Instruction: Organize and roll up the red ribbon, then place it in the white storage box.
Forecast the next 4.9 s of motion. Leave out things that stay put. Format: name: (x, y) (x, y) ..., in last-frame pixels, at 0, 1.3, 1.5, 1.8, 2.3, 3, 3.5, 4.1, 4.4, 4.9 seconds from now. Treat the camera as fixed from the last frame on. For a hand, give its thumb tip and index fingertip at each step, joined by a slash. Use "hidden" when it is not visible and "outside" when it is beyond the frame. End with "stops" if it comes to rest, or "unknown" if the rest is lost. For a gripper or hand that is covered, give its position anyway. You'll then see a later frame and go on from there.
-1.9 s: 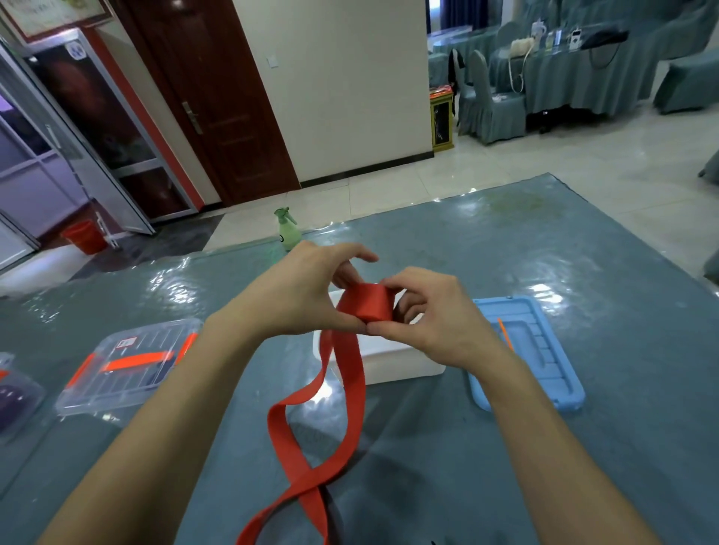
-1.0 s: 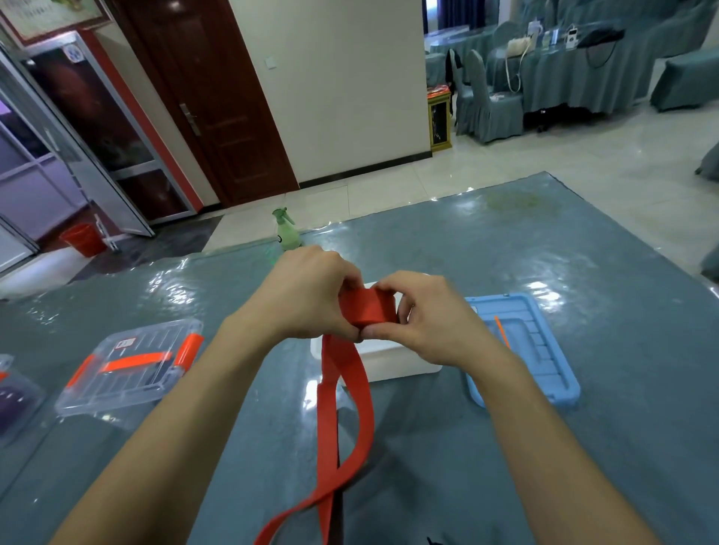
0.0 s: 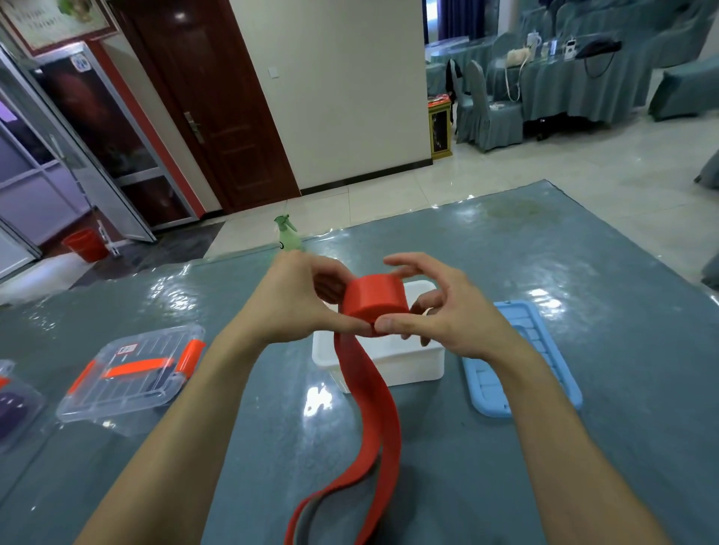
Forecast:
red ribbon: (373, 302) (375, 268) (379, 264) (372, 302) (366, 325) (366, 307) (366, 252) (341, 302) (343, 307) (355, 309)
left hand: (369, 328)/(361, 292) (353, 283)/(353, 254) (361, 286)/(361, 253) (364, 322)/(358, 290) (357, 342)/(362, 305) (345, 335)/(354, 289) (333, 310)/(336, 277) (323, 311)/(326, 279) (320, 318)/(326, 276) (337, 325)/(335, 293)
right hand: (378, 325)/(383, 265) (389, 275)/(383, 255) (389, 272)/(384, 251) (370, 323)/(379, 261) (358, 338)/(365, 316) (368, 324)/(375, 287) (369, 260)/(374, 224) (348, 313)/(350, 278) (353, 317)/(355, 285) (358, 328)/(361, 287)

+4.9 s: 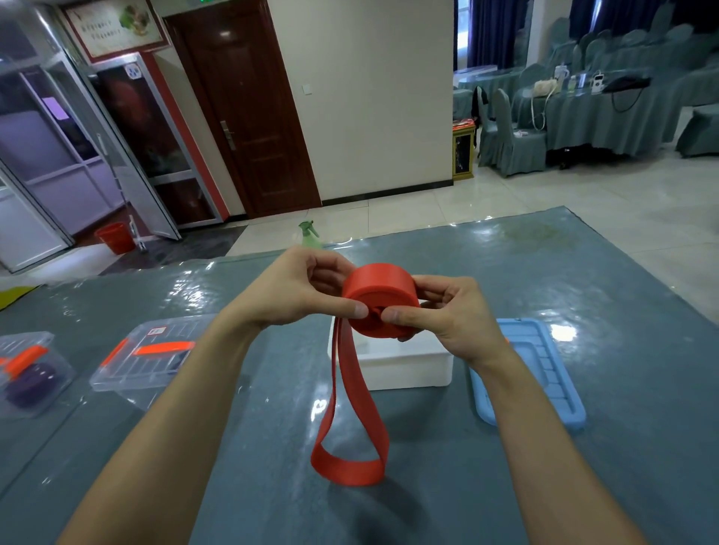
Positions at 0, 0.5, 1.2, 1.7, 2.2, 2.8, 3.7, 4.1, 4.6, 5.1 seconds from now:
red ribbon: (380, 299) (368, 335) (335, 286) (284, 312) (248, 352) (247, 302) (246, 306) (242, 338) (235, 305) (225, 337)
left hand: (363, 311)/(362, 284) (357, 348)/(362, 316) (302, 335)/(313, 297) (271, 337)/(271, 308) (233, 367)/(241, 333) (235, 324)/(237, 295) (232, 334)/(239, 300) (240, 359)/(221, 330) (221, 339)/(225, 301) (216, 360)/(203, 327)
right hand: (382, 312)/(386, 281) (363, 355)/(368, 312) (335, 293)/(340, 278) (269, 337)/(291, 287) (251, 377)/(268, 340) (252, 324)/(261, 294) (249, 319)/(259, 296) (236, 369)/(250, 327) (232, 321)/(246, 303) (208, 372)/(230, 324)

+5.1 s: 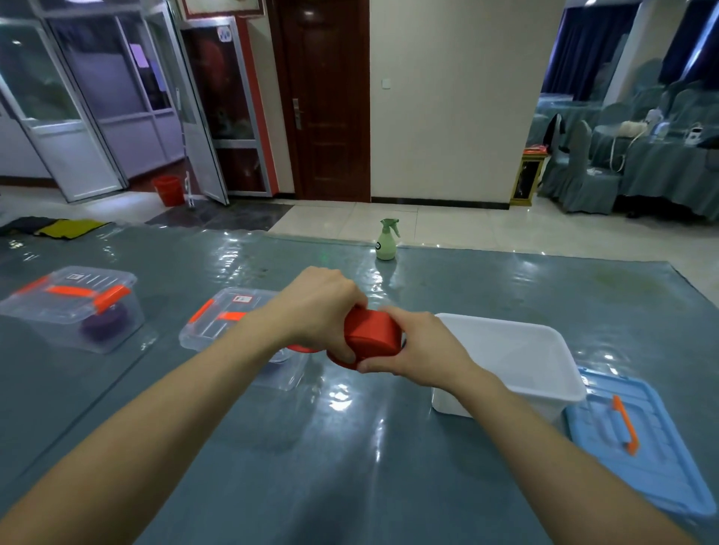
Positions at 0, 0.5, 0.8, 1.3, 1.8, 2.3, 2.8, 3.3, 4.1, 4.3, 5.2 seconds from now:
red ribbon: (368, 335) (376, 297) (387, 279) (401, 296) (451, 309) (510, 340) (486, 374) (487, 379) (502, 371) (502, 371) hidden
blue lid with orange handle: (635, 436) (635, 436) (635, 436) (635, 436) (635, 436) (635, 436) (635, 436) (635, 436) (648, 357) (546, 333) (498, 359)
left hand: (355, 358)/(345, 318) (368, 297)/(345, 267) (351, 260)/(359, 255) (384, 288)/(378, 270) (438, 307)/(435, 280) (505, 334)/(498, 326) (477, 372)/(472, 361) (472, 376)/(456, 389) (477, 344)/(472, 340) (439, 348)/(429, 338) (429, 357)/(418, 340)
right hand: (355, 370)/(370, 321) (375, 318)/(383, 299) (382, 294)/(386, 291) (415, 293)/(406, 306) (456, 304)/(454, 316) (495, 365)/(526, 345) (481, 392)/(498, 379) (542, 345)/(539, 344) (668, 368)/(671, 372) (575, 337)/(575, 338) (510, 377)/(507, 364)

